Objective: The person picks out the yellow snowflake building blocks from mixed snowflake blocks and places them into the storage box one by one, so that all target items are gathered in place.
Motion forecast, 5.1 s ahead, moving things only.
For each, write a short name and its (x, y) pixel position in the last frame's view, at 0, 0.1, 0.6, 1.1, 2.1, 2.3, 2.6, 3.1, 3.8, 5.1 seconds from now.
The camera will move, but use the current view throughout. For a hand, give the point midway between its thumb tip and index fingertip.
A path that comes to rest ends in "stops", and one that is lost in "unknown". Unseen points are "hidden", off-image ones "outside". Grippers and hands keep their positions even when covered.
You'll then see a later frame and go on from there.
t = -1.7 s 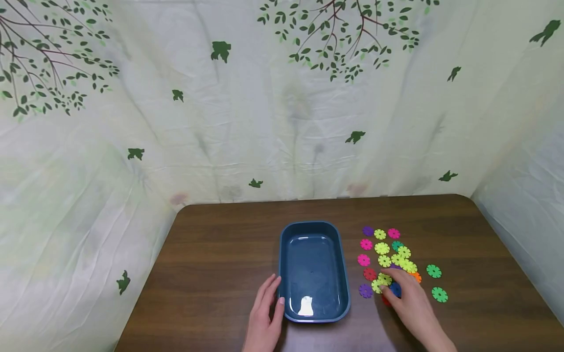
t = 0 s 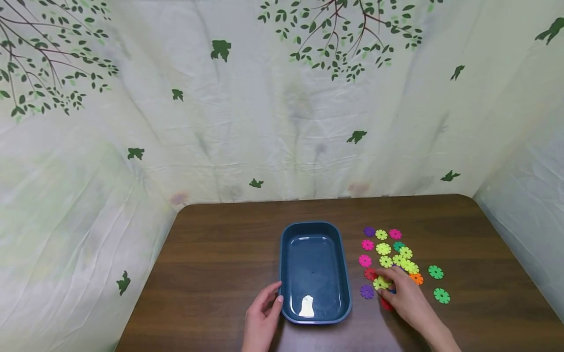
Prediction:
yellow snowflake block: (379, 284) (380, 283) (380, 281) (382, 282) (381, 275) (376, 271) (368, 267) (353, 258) (328, 260) (298, 267)
right hand: (367, 282) (368, 281) (368, 281) (368, 281) (372, 273) (369, 268) (362, 265) (348, 257) (322, 257) (289, 264)

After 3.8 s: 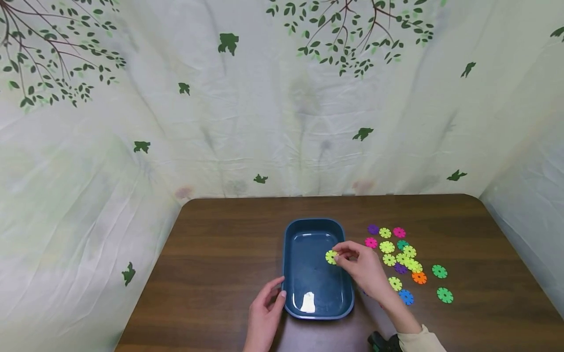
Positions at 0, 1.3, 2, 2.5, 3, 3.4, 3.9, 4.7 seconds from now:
yellow snowflake block: (331, 257) (302, 263) (299, 277) (298, 283) stops
right hand: (325, 254) (293, 260) (290, 272) (289, 279) (289, 278) (288, 273) (292, 266) (316, 260)

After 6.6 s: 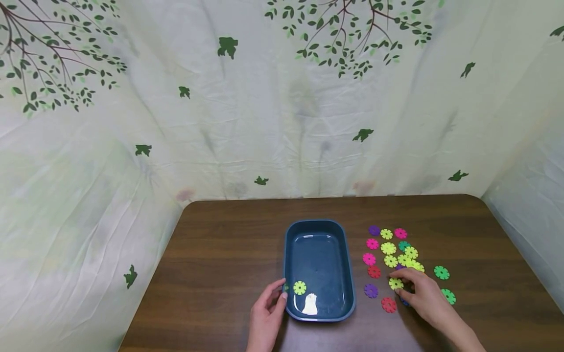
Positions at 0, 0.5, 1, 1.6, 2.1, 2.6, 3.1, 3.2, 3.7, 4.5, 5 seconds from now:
yellow snowflake block: (396, 284) (395, 284) (386, 272) (364, 251) (342, 241) (321, 240) (309, 242) (307, 242) (298, 245) (297, 266) (299, 270)
right hand: (383, 283) (383, 283) (379, 269) (358, 248) (336, 239) (314, 237) (302, 239) (300, 239) (292, 241) (288, 260) (290, 264)

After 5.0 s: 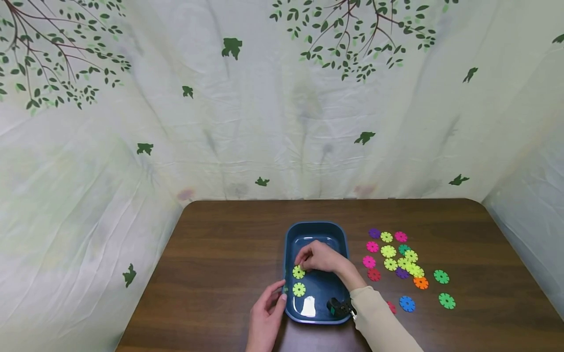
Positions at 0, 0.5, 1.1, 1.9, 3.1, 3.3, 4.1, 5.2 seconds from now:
right hand: (291, 266) (289, 266) (289, 252) (308, 240) (373, 260) (385, 264) (403, 271) (402, 273)

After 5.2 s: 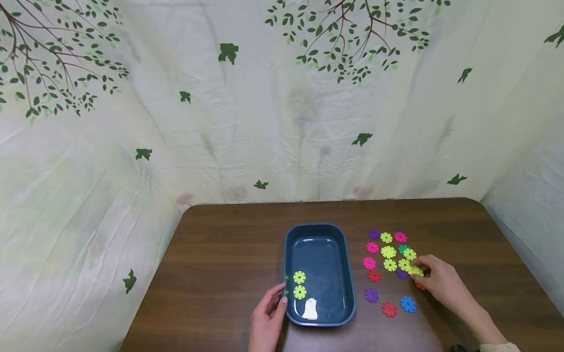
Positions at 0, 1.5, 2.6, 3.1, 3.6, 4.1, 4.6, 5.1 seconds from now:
yellow snowflake block: (413, 270) (414, 271) (408, 262) (400, 259) (388, 256) (377, 251) (366, 245) (351, 246)
right hand: (401, 273) (408, 271) (399, 259) (392, 257) (382, 254) (374, 248) (363, 244) (347, 244)

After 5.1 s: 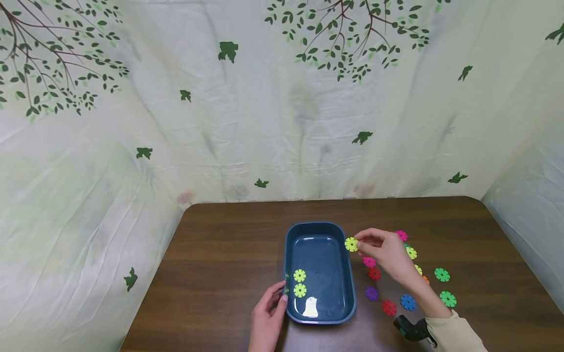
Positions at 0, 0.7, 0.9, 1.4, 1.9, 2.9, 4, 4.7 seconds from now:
yellow snowflake block: (351, 244) (326, 245) (320, 243) (313, 247) (304, 248) (297, 259) stops
right hand: (347, 243) (321, 241) (315, 240) (307, 243) (298, 243) (291, 254) (292, 249) (300, 242)

